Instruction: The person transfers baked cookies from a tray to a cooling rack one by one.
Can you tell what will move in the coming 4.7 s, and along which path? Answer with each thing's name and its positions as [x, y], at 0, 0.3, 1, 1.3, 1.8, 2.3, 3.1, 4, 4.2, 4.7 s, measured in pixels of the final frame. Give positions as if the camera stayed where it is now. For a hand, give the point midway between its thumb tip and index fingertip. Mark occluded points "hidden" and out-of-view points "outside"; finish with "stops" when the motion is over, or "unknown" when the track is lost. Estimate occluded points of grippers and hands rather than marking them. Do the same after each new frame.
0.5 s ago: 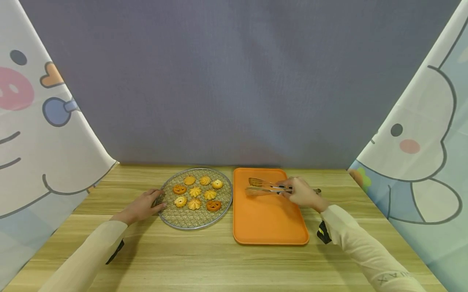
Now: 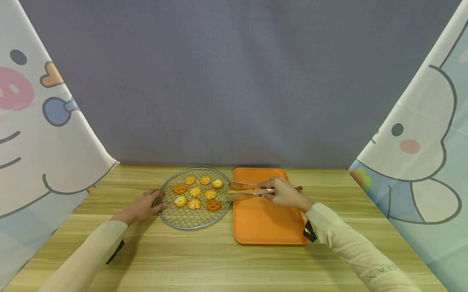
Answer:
metal tongs: [256, 191] [243, 194] [218, 201] [212, 203] [208, 205] [207, 206] [213, 199] [251, 188] [260, 186] [279, 184]
yellow swirl cookie: [235, 191] [221, 197] [194, 208] [189, 211] [185, 213] [184, 214] stops
right hand: [259, 194] [246, 197] [220, 205] [212, 207] [208, 208] [208, 209] [215, 204] [253, 192] [262, 190] [284, 187]

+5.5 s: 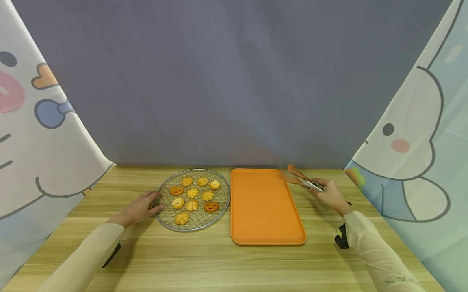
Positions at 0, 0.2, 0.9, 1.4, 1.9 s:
metal tongs: [306, 182] [309, 182] [314, 186] stops
right hand: [314, 187] [319, 188] [325, 193] [324, 196] [322, 196]

